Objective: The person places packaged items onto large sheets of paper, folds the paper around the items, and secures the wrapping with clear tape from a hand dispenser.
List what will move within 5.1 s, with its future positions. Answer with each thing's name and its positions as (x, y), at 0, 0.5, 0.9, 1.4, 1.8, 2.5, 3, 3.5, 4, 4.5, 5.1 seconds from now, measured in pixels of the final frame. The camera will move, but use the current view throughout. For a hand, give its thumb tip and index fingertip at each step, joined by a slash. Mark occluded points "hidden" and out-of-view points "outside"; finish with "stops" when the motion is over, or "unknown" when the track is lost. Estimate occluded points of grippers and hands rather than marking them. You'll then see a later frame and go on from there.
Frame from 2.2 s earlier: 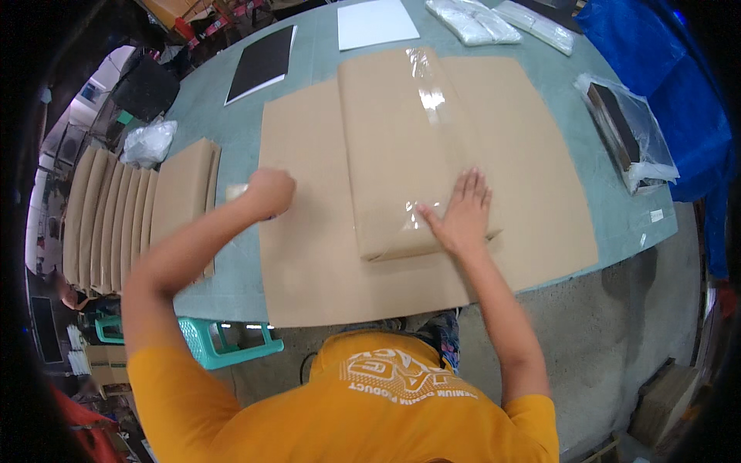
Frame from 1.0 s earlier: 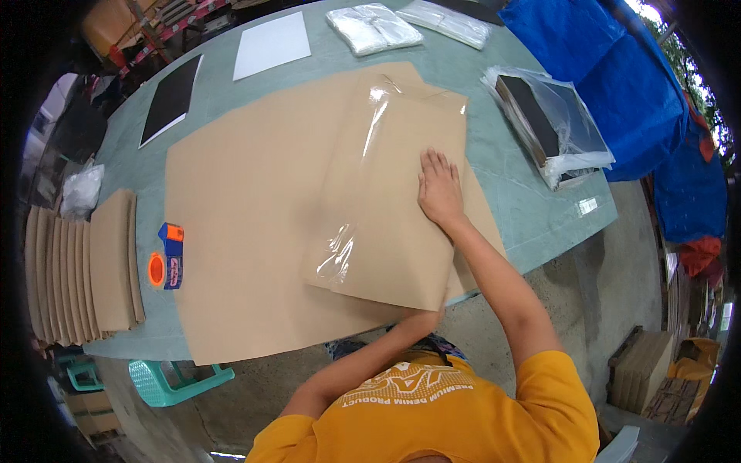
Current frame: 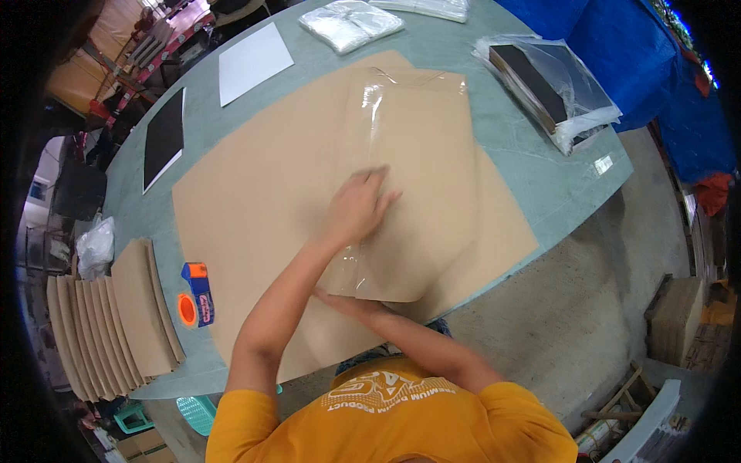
brown paper-wrapped parcel: (408, 185) (414, 182) (419, 180) (422, 196) (424, 202) (419, 186) (421, 183) (421, 182) (424, 170) (421, 175) (428, 166)
blue and orange tape dispenser: (196, 296) (196, 296) (196, 296) (196, 296) (196, 296) (196, 296) (196, 296) (196, 296) (196, 296) (196, 296) (447, 234)
left hand: (393, 189)/(382, 177) (377, 281)/(379, 250) (385, 294)/(389, 289) (418, 305)/(423, 305) (431, 176)/(423, 146) (372, 289)/(398, 272) (411, 286)/(419, 275) (408, 278)/(411, 274) (439, 244)/(411, 230) (272, 224)/(252, 217) (442, 239)/(455, 215)
right hand: (320, 290)/(329, 266) (403, 275)/(408, 256) (499, 260)/(492, 262) (470, 305)/(462, 308) (431, 175)/(434, 147) (432, 273)/(404, 234) (433, 270)/(406, 230) (496, 263)/(475, 227) (468, 256)/(471, 229) (439, 215)/(429, 215) (485, 209)/(466, 204)

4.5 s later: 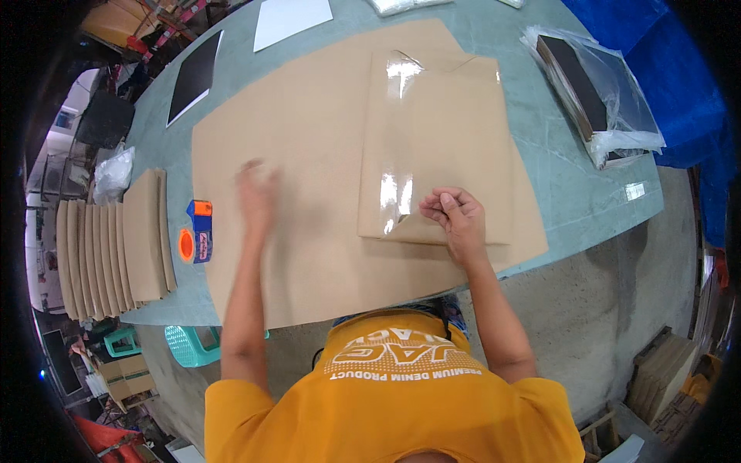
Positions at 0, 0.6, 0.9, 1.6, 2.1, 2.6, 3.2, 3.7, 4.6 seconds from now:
brown paper-wrapped parcel: (434, 148) (442, 140) (444, 146) (437, 149) (436, 148) (440, 151) (464, 197) (280, 181) (132, 249)
blue and orange tape dispenser: (196, 233) (443, 215) (389, 207) (321, 203) (321, 136) (280, 161) stops
left hand: (275, 172)/(257, 163) (436, 220)/(457, 198) (390, 223)/(405, 191) (331, 218)/(339, 188) (308, 155)/(311, 129) (336, 145)/(361, 136) (425, 157)/(390, 142) (190, 216)/(175, 201) (210, 387)/(207, 386)
right hand: (444, 194)/(434, 192) (494, 199)/(475, 189) (490, 195)/(483, 190) (416, 252)/(444, 199) (448, 201)/(485, 174) (509, 182)/(515, 163) (511, 212)/(503, 205) (338, 201)/(328, 182) (148, 223)/(154, 220)

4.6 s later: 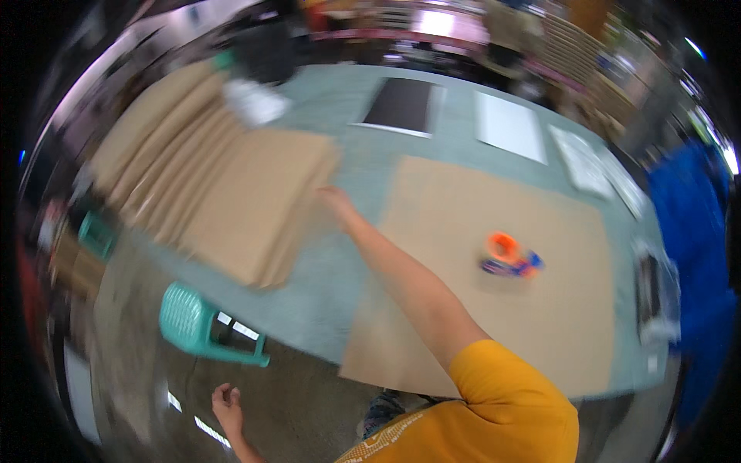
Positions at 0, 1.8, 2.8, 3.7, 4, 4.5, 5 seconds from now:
blue and orange tape dispenser: (509, 257) (509, 257) (338, 255) stops
bundle of black items in clear plastic: (656, 293) (646, 319) (603, 277) (534, 251) (516, 256) (503, 271) (520, 270)
large brown paper sheet: (486, 284) (486, 284) (486, 284) (486, 284) (486, 284) (598, 335) (658, 326)
left hand: (234, 394)/(228, 388) (663, 302)/(646, 287) (400, 254)/(379, 228) (460, 272)/(453, 266) (474, 250)/(459, 267) (467, 264)/(443, 276) (615, 332)/(599, 337)
right hand: (314, 190)/(313, 191) (655, 362)/(643, 360) (663, 321)/(659, 307) (567, 309)/(576, 288) (549, 286)/(547, 299) (602, 335)/(611, 339) (613, 345)/(602, 343)

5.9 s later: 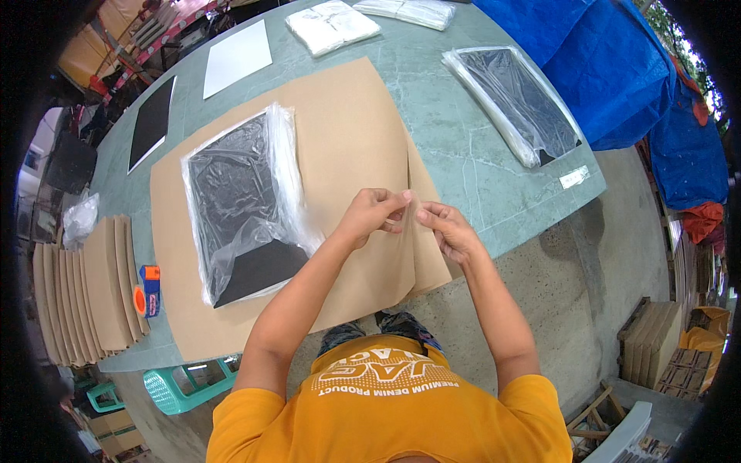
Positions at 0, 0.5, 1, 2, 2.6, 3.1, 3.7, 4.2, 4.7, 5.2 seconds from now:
blue and orange tape dispenser: (147, 292) (147, 292) (147, 292) (147, 292) (147, 292) (147, 292) (165, 206) (229, 134) (237, 137) (256, 157)
bundle of black items in clear plastic: (247, 206) (247, 206) (223, 221) (214, 229) hidden hidden hidden hidden hidden hidden
large brown paper sheet: (336, 191) (312, 190) (217, 203) (226, 228) (215, 220) (229, 222) (229, 205) (221, 183) (221, 183) (218, 190)
left hand: (410, 193)/(404, 209) (405, 226)/(396, 234) (225, 213)/(202, 205) (168, 256)/(163, 258) (199, 202)/(203, 212) (271, 201)/(271, 202) (167, 204)/(163, 192) (235, 148)/(225, 135) (245, 143)/(234, 131) (256, 153)/(253, 151)
right hand: (418, 212)/(410, 209) (388, 160)/(400, 154) (213, 237)/(225, 235) (248, 236)/(233, 207) (249, 212)/(238, 198) (252, 184)/(259, 189) (260, 188)/(266, 190) (252, 83)/(259, 102) (242, 82)/(245, 86) (250, 100)/(248, 82)

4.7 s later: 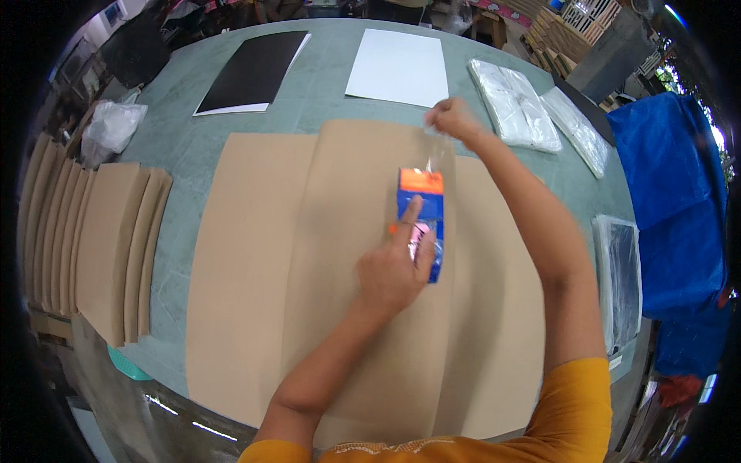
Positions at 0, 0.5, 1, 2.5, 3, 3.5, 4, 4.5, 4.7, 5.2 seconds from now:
blue and orange tape dispenser: (419, 222) (429, 262) (406, 373) (215, 370) stops
large brown paper sheet: (365, 272) (361, 283) (373, 327) (368, 337) (347, 319) (358, 330) (366, 312) (365, 335) (372, 350) (364, 309)
left hand: (430, 241)/(413, 205) (437, 264)/(417, 241) (417, 381)/(396, 350) (367, 401)/(351, 381) (349, 456)/(359, 444) (334, 354)/(330, 331) (342, 446)/(349, 432) (337, 431)/(344, 423) (331, 429)/(329, 421) (312, 400)/(339, 399)
right hand: (424, 121)/(423, 127) (421, 150)/(430, 125) (371, 224)/(383, 180) (389, 343)/(391, 309) (341, 447)/(335, 424) (349, 399)/(360, 381) (354, 454)/(359, 441) (403, 423)/(394, 425) outside (392, 406)/(387, 374)

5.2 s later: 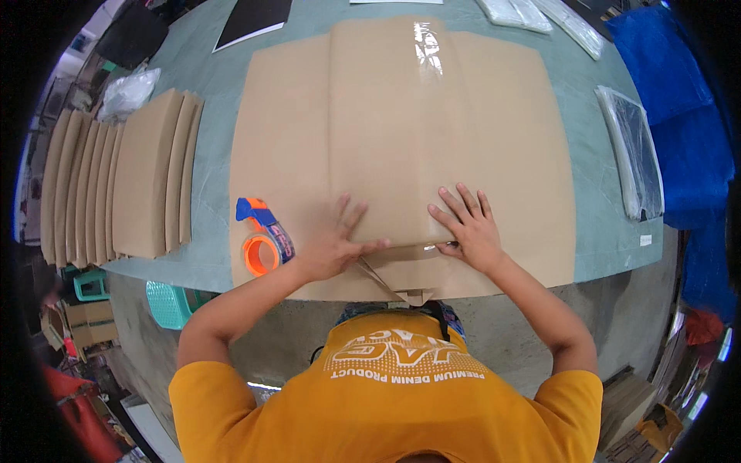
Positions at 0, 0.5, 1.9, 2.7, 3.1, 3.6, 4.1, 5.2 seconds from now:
blue and orange tape dispenser: (264, 237) (264, 237) (414, 215) (364, 208) (312, 213) (251, 141) (219, 155) (219, 155)
large brown paper sheet: (399, 150) (402, 151) (412, 127) (408, 132) (393, 133) (399, 129) (463, 173) (504, 172)
left hand: (360, 256)/(386, 242) (389, 278)/(404, 264) (407, 213)/(420, 199) (377, 215)/(386, 187) (328, 228)/(327, 211) (253, 163)/(251, 135) (321, 240)/(319, 233) (476, 281)/(485, 262)
right hand: (440, 251)/(430, 206) (414, 246)/(392, 210) (457, 175)/(426, 174) (422, 194)/(431, 162) (410, 193)/(430, 165) (334, 212)/(334, 168) (548, 205)/(557, 199) (478, 265)/(490, 245)

